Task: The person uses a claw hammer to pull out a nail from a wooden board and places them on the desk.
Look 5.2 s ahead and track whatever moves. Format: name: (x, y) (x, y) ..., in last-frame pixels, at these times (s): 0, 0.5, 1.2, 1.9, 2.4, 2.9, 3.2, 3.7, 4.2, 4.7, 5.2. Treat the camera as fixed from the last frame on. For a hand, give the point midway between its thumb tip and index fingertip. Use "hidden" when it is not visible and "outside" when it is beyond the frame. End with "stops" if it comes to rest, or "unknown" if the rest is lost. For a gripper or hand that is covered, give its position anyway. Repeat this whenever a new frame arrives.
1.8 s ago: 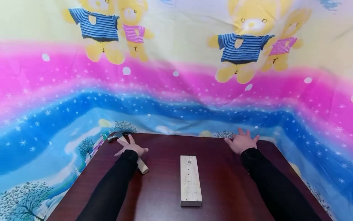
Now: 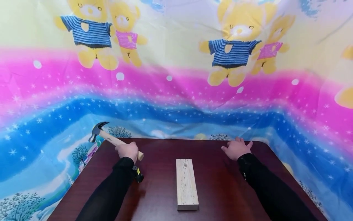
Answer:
claw hammer with wooden handle: hidden (132, 115) (175, 112) (201, 140) (206, 152) (210, 147) (207, 142) (190, 144) (175, 147) (169, 145) (172, 141)
right hand: (225, 146) (216, 141) (233, 109) (191, 133) (201, 159) (207, 154) (208, 149) (192, 154) (176, 157) (170, 155) (171, 151)

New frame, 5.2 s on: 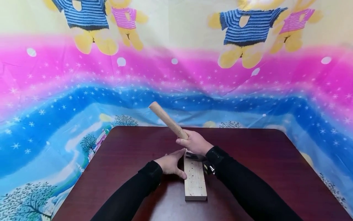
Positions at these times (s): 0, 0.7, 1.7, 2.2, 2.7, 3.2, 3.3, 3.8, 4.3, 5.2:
claw hammer with wooden handle: (178, 131) (199, 127) (204, 133) (201, 133) (204, 131) (202, 132) (201, 132) (200, 134) (205, 134) (218, 139)
left hand: (187, 162) (186, 162) (187, 163) (188, 162) (188, 162) (188, 162) (189, 164) (193, 161) stops
right hand: (178, 141) (192, 137) (197, 97) (194, 99) (201, 97) (198, 99) (198, 100) (193, 102) (204, 102) (235, 107)

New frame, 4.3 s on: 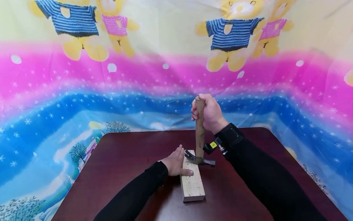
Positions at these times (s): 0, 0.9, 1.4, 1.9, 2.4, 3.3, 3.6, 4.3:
claw hammer with wooden handle: (200, 133) (211, 137) (219, 135) (224, 136) (217, 141) (219, 142) (220, 142) (221, 152)
small metal nail: hidden (190, 155) (188, 156) (188, 163) (184, 169) hidden hidden (174, 134)
left hand: (189, 161) (188, 161) (188, 161) (182, 156) (183, 151) (186, 167) (185, 167) (171, 136)
right hand: (197, 103) (225, 106) (239, 100) (244, 99) (235, 101) (236, 104) (237, 104) (225, 112)

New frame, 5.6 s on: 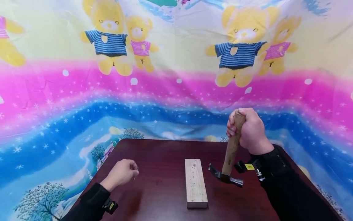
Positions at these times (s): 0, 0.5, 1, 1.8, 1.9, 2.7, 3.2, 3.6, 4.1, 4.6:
claw hammer with wooden handle: (232, 149) (231, 150) (231, 151) (230, 153) (230, 153) (224, 154) (221, 154) (218, 157) (213, 159) (196, 158)
small metal nail: (135, 177) (121, 211) (122, 218) (126, 212) (126, 212) (126, 212) (126, 212) (126, 212) hidden hidden
left hand: (138, 174) (123, 208) (124, 215) (130, 185) (128, 161) (198, 145) (218, 159) (219, 160) (216, 168) (199, 163)
right hand: (237, 116) (235, 118) (235, 119) (233, 120) (233, 121) (225, 124) (223, 124) (223, 125) (217, 120) (222, 101)

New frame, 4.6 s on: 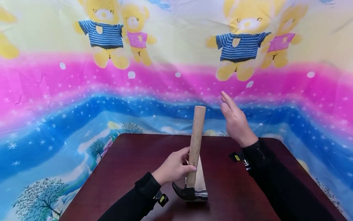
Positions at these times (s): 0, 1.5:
claw hammer with wooden handle: (195, 155) (166, 184)
left hand: (197, 159) (170, 186)
right hand: (222, 97) (236, 112)

